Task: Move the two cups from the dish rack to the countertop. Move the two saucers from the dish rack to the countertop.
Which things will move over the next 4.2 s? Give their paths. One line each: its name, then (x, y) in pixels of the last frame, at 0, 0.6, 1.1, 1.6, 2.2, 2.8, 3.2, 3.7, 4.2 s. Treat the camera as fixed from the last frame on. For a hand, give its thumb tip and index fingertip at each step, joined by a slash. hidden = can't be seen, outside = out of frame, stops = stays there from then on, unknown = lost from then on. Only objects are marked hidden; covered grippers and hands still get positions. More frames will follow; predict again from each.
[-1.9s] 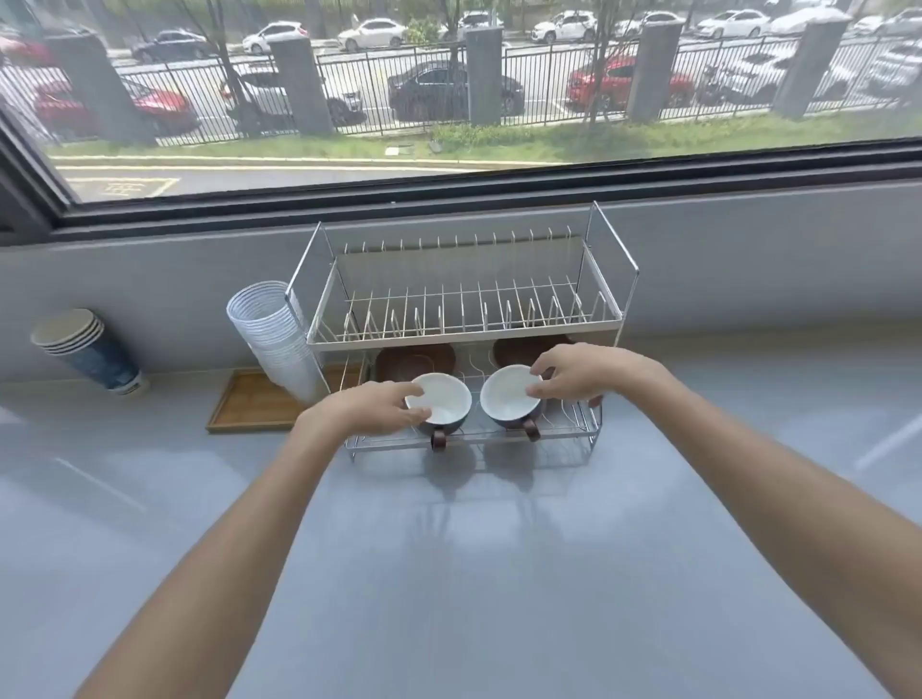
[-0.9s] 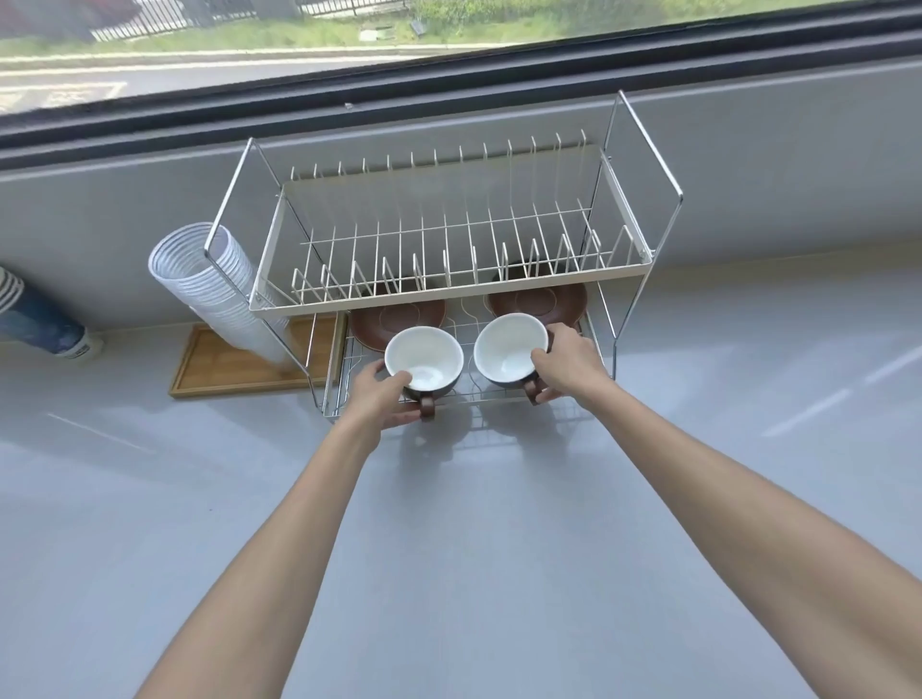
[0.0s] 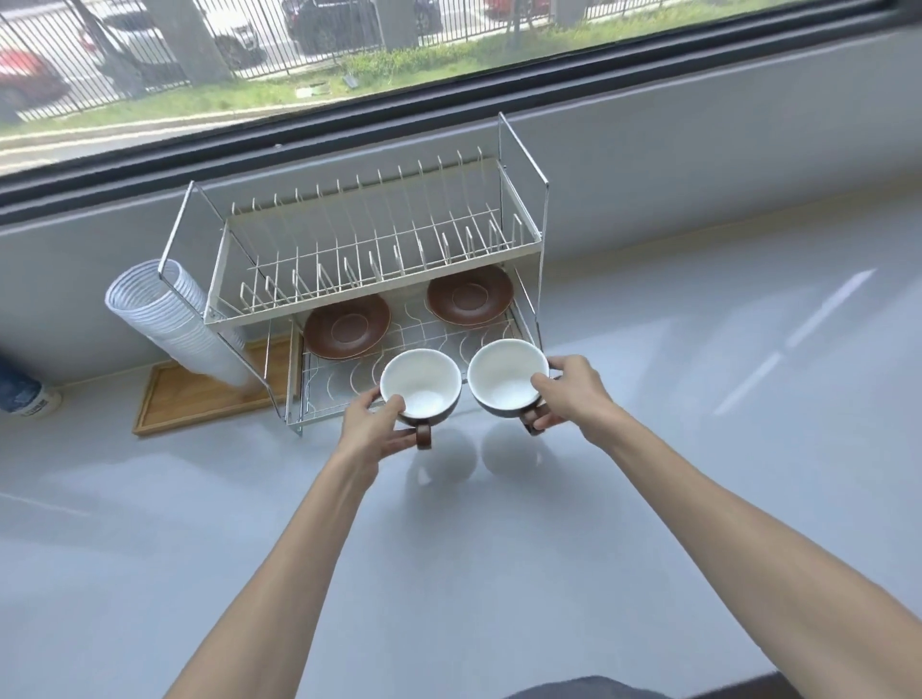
brown cup with white inside: (422, 386) (578, 401) (620, 367) stops
brown cup with white inside: (509, 378) (670, 409) (711, 374) (704, 375) stops
left hand: (398, 411)/(392, 389) (551, 420)/(544, 396) (596, 384)/(584, 365) (598, 379)/(589, 362) (598, 379)/(587, 363) (542, 387)/(537, 373) (461, 397)/(460, 370) (433, 367)/(430, 349) (432, 308)/(418, 311)
right hand: (546, 385)/(532, 375) (707, 434)/(690, 417) (745, 401)/(728, 385) (735, 401)/(721, 381) (732, 401)/(720, 384) (684, 377)/(685, 369) (560, 369)/(562, 354) (499, 337)/(500, 325) (472, 303)/(487, 290)

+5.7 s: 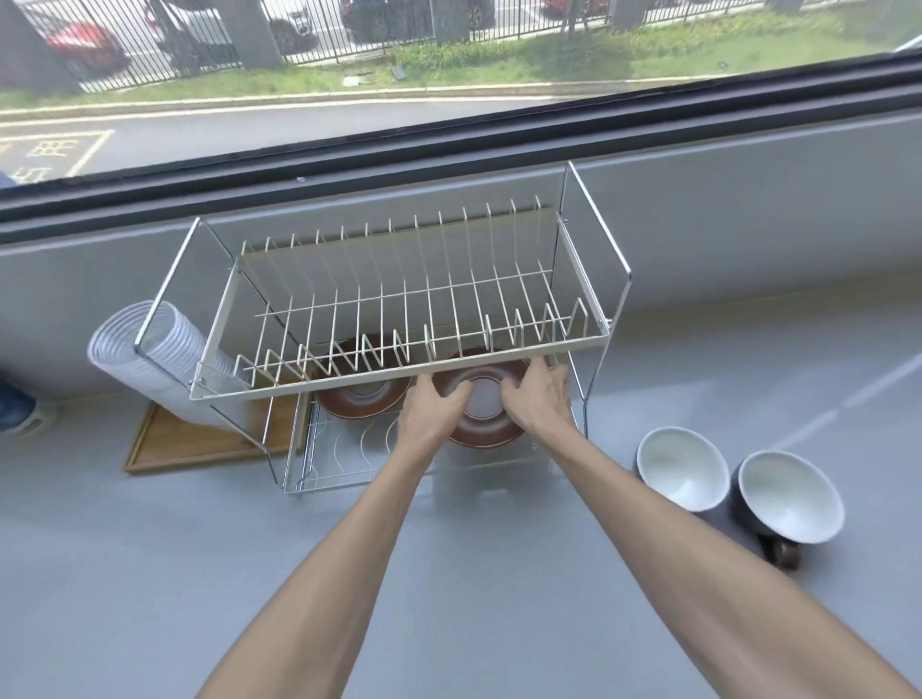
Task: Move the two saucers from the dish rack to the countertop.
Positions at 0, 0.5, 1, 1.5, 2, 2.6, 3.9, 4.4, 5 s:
brown saucer: (483, 401) (505, 465) (614, 590) (767, 674) (795, 671) (790, 659) stops
left hand: (472, 379)/(438, 364) (494, 444)/(466, 412) (607, 580)/(579, 524) (772, 654)/(745, 608) (812, 664)/(755, 595) (752, 652)/(717, 600) (336, 424)/(310, 393) (338, 385)/(312, 373) (353, 384)/(317, 369)
right hand: (510, 380)/(532, 370) (549, 449)/(551, 433) (670, 582)/(666, 550) (826, 674)/(825, 646) (852, 676)/(850, 652) (851, 677)/(868, 651) (390, 424)/(397, 384) (393, 384)/(408, 369) (393, 383)/(417, 366)

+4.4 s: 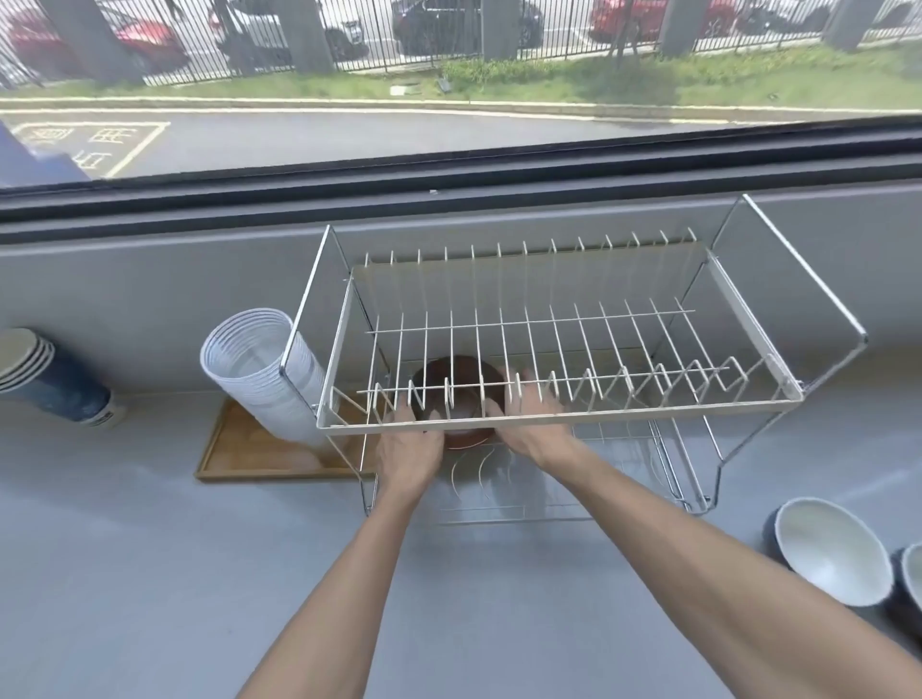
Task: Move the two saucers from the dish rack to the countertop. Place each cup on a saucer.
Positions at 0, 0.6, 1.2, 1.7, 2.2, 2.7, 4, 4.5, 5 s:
brown cup with white inside: (909, 584) (909, 584) (909, 584) (909, 584) (909, 584) (909, 584) (909, 584) outside outside
brown saucer: (460, 402) (467, 416) (525, 492) (638, 636) outside outside (738, 695) stops
left hand: (436, 412)/(403, 395) (454, 413)/(410, 392) (519, 497)/(497, 460) (655, 644)/(635, 597) outside/(754, 688) outside/(753, 668) outside outside outside
right hand: (493, 417)/(504, 399) (492, 415)/(513, 397) (562, 487)/(586, 469) (694, 647)/(727, 629) outside outside outside outside outside

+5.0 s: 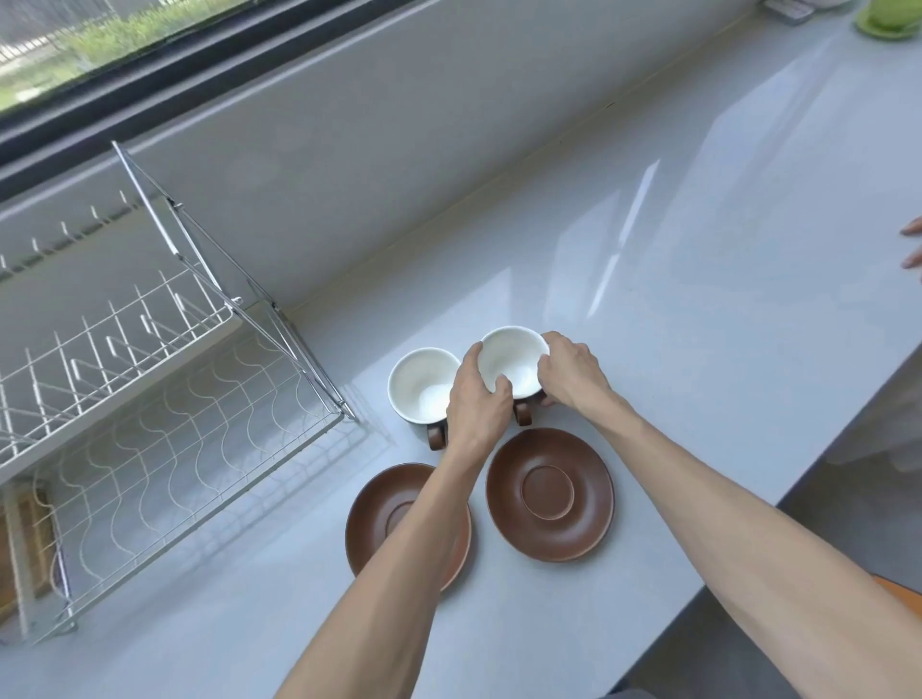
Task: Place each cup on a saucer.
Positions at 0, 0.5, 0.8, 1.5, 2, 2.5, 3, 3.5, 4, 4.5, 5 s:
brown cup with white inside: (425, 388) (425, 388) (425, 388) (425, 388) (425, 388) (425, 388) (425, 388) (427, 388) (430, 392) (411, 446) (397, 514)
brown cup with white inside: (513, 365) (523, 375) (538, 412) (558, 497) stops
left hand: (502, 381)/(480, 342) (492, 390)/(478, 356) (493, 437)/(500, 405) (513, 518)/(519, 478) (511, 513)/(514, 474) (412, 455)/(422, 438) (387, 396)/(377, 382) (390, 401)/(394, 385) (391, 415)/(392, 386) (372, 476)/(373, 439) (352, 551)/(355, 506)
right hand: (557, 361)/(544, 351) (577, 371)/(560, 358) (597, 408)/(578, 390) (612, 493)/(588, 466) (605, 482)/(582, 457) (525, 388)/(526, 370) (449, 382)/(457, 355) (472, 377)/(458, 364) (479, 386)/(461, 364) (464, 436)/(443, 415) (450, 499)/(428, 482)

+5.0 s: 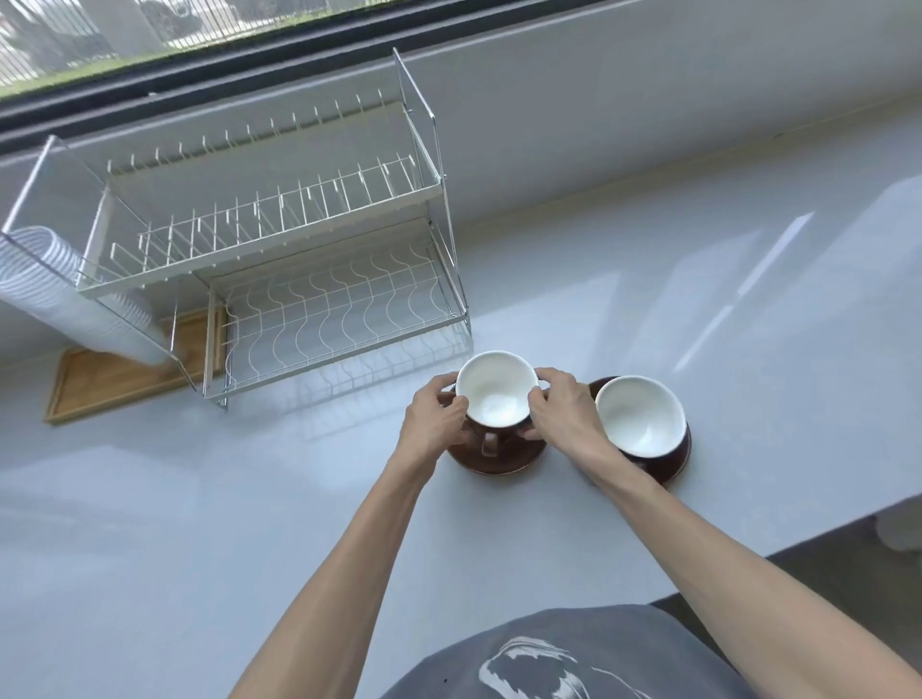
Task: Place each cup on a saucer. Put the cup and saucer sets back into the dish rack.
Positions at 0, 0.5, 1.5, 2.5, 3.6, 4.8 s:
brown cup with white inside: (497, 392) (491, 411) (492, 410) (493, 408) (406, 367) (368, 261)
brown saucer: (496, 435) (496, 435) (496, 435) (496, 438) (421, 399) (385, 299)
left hand: (456, 404)/(464, 376) (452, 425)/(460, 396) (456, 418)/(459, 395) (455, 394)/(460, 389) (362, 366)/(374, 354) (341, 267)/(348, 269)
right hand: (545, 394)/(526, 381) (538, 409)/(517, 402) (542, 401)/(530, 396) (528, 376)/(528, 411) (442, 332)/(443, 360) (400, 234)/(394, 251)

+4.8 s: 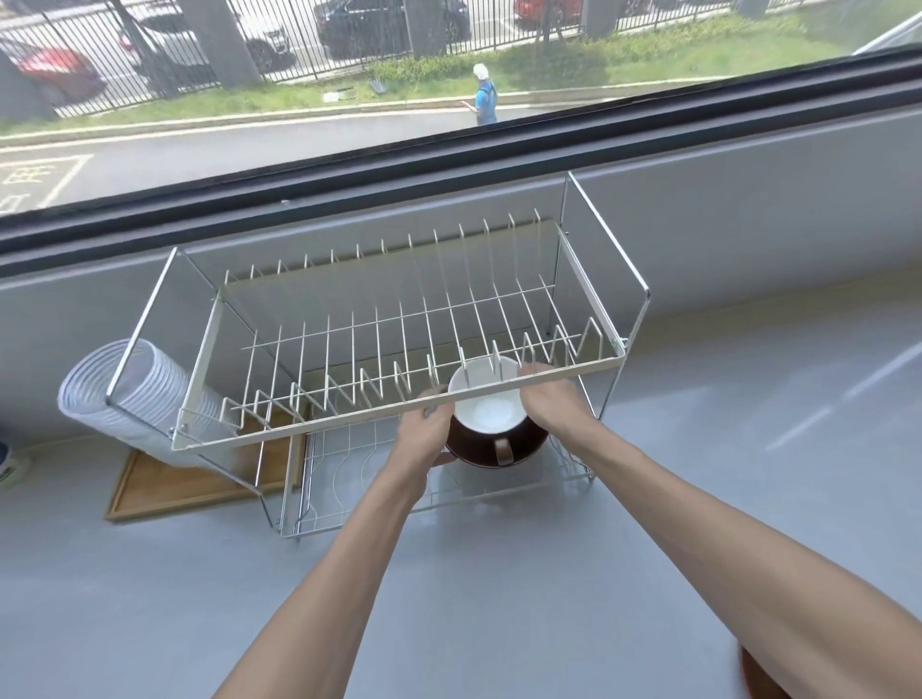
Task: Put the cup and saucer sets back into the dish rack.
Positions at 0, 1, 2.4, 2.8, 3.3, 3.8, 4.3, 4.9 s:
brown cup with white inside: outside outside outside outside outside outside outside (607, 660)
brown saucer: (759, 677) (759, 677) (759, 677) (759, 677) outside outside (737, 696) (590, 633)
left hand: (457, 402)/(462, 400) (461, 395)/(463, 403) (733, 639)/(725, 573) (814, 694)/(796, 622) (817, 686)/(791, 631) (813, 672)/(793, 648) (740, 657)/(710, 623) (559, 606)/(547, 578)
right hand: (530, 367)/(516, 381) (524, 370)/(513, 371) (776, 629)/(781, 564) (897, 693)/(900, 632) outside/(891, 649) outside/(883, 661) (836, 645)/(795, 634) (643, 577)/(623, 565)

